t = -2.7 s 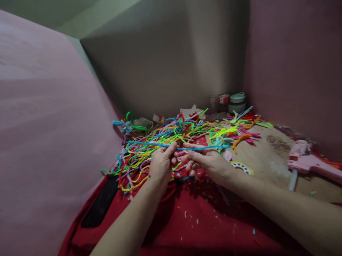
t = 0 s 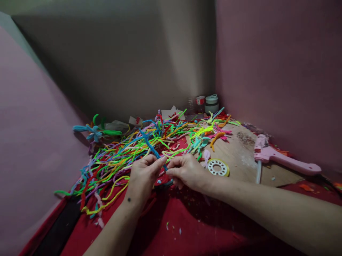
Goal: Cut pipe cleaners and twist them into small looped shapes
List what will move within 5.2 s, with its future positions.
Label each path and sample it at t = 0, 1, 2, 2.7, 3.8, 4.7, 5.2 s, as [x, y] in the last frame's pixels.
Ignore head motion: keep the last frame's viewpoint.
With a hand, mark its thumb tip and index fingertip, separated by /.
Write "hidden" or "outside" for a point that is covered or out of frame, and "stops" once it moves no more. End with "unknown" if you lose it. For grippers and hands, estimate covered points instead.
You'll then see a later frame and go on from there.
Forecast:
blue pipe cleaner: [157, 156] [161, 162] [168, 160] [162, 173] [162, 165] [172, 175] [169, 172]
left hand: [168, 158]/[160, 171] [165, 155]/[161, 161] [166, 164]/[168, 162] [167, 173]/[156, 180] [164, 166]/[159, 175] [168, 170]/[168, 177] [167, 166]/[166, 172]
right hand: [167, 174]/[171, 176] [167, 169]/[168, 175] [169, 164]/[170, 168] [170, 172]/[169, 178] [165, 169]/[170, 177] [169, 166]/[168, 172] [168, 175]/[169, 179]

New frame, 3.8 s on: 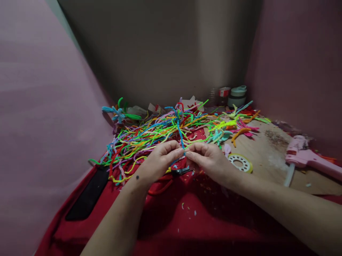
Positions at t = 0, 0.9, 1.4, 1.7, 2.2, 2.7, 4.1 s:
blue pipe cleaner: [184, 149] [191, 161] [189, 157] [189, 155] [189, 152] [191, 149] [191, 143]
left hand: [186, 151]/[180, 158] [188, 155]/[187, 162] [187, 151]/[185, 157] [189, 150]/[187, 154] [191, 149]/[190, 151] [198, 159]/[195, 163] [191, 154]/[185, 155]
right hand: [186, 153]/[190, 162] [189, 152]/[187, 157] [187, 160]/[189, 163] [187, 157]/[189, 159] [188, 153]/[189, 156] [189, 146]/[194, 148] [191, 145]/[196, 148]

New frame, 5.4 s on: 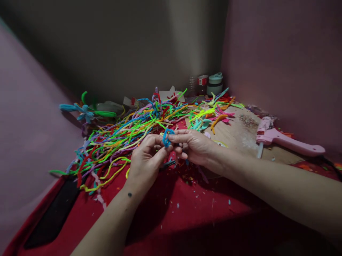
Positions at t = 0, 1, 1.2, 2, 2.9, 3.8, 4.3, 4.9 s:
blue pipe cleaner: [167, 139] [171, 141] [170, 141] [158, 131] [161, 132] [168, 139] [172, 141] [172, 145]
left hand: [174, 148]/[169, 148] [173, 155]/[174, 150] [171, 146]/[172, 150] [164, 141]/[161, 144] [165, 144]/[164, 142] [174, 148]/[174, 148] [173, 144]/[169, 152] [166, 143]/[164, 142]
right hand: [168, 139]/[171, 140] [169, 135]/[174, 138] [167, 137]/[172, 142] [166, 138]/[170, 138] [165, 140]/[168, 150] [165, 136]/[165, 136] [169, 129]/[176, 137] [167, 133]/[172, 138]

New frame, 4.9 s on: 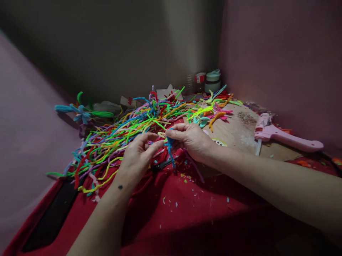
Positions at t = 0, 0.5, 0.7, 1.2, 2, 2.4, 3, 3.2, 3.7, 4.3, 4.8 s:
blue pipe cleaner: [169, 144] [165, 137] [162, 142] [161, 144] [163, 148] [162, 148] [158, 144] [160, 146] [159, 147] [161, 154] [164, 130]
left hand: [163, 143]/[161, 141] [166, 146]/[164, 146] [159, 140]/[158, 136] [160, 142]/[159, 143] [159, 144]/[160, 145] [163, 142]/[161, 144] [167, 146]/[164, 149] [168, 146]/[164, 152] [161, 144]/[160, 143] [161, 142]/[160, 150] [166, 136]/[165, 139]
right hand: [164, 132]/[169, 137] [162, 141]/[166, 139] [161, 147]/[164, 149] [163, 147]/[161, 155] [169, 151]/[167, 160] [164, 150]/[163, 158] [168, 151]/[166, 156] [169, 151]/[169, 156] [157, 153]/[161, 157] [159, 154]/[164, 158] [161, 136]/[168, 141]

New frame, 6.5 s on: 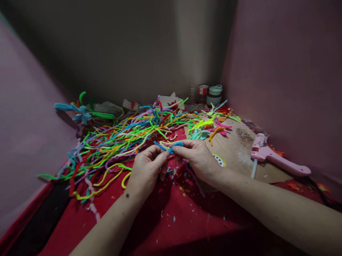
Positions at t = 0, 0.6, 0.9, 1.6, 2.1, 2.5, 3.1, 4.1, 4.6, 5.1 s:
blue pipe cleaner: [171, 149] [171, 150] [170, 153] [167, 155] [171, 155] [168, 151] [171, 152] [169, 151] [170, 153] [176, 152]
left hand: [172, 151]/[168, 159] [170, 155]/[167, 157] [170, 157]/[167, 157] [171, 162]/[173, 162] [169, 157]/[170, 162] [168, 155]/[165, 162] [169, 157]/[168, 162] [172, 156]/[170, 162] [173, 157]/[170, 159] [166, 164]/[174, 162]
right hand: [172, 147]/[170, 153] [172, 152]/[169, 155] [171, 156]/[166, 156] [168, 155]/[173, 161] [172, 145]/[173, 160] [171, 151]/[171, 152] [173, 152]/[174, 153] [170, 152]/[171, 156] [169, 155]/[171, 158] [171, 160]/[173, 161]

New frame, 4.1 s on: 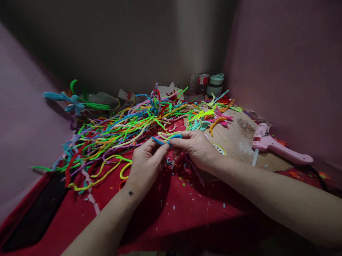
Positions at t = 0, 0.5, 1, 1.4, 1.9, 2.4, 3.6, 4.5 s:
blue pipe cleaner: [167, 141] [168, 142] [175, 141] [169, 147] [175, 142] [169, 144] [175, 143] [159, 135]
left hand: [170, 146]/[168, 151] [172, 146]/[169, 149] [165, 153]/[173, 152] [168, 149]/[164, 153] [166, 152]/[167, 149] [164, 145]/[166, 142] [173, 152]/[166, 163] [159, 144]/[157, 147]
right hand: [168, 141]/[170, 146] [168, 145]/[170, 148] [169, 150]/[172, 151] [171, 147]/[171, 151] [172, 146]/[174, 150] [170, 147]/[169, 149] [172, 148]/[172, 150] [165, 149]/[167, 155]

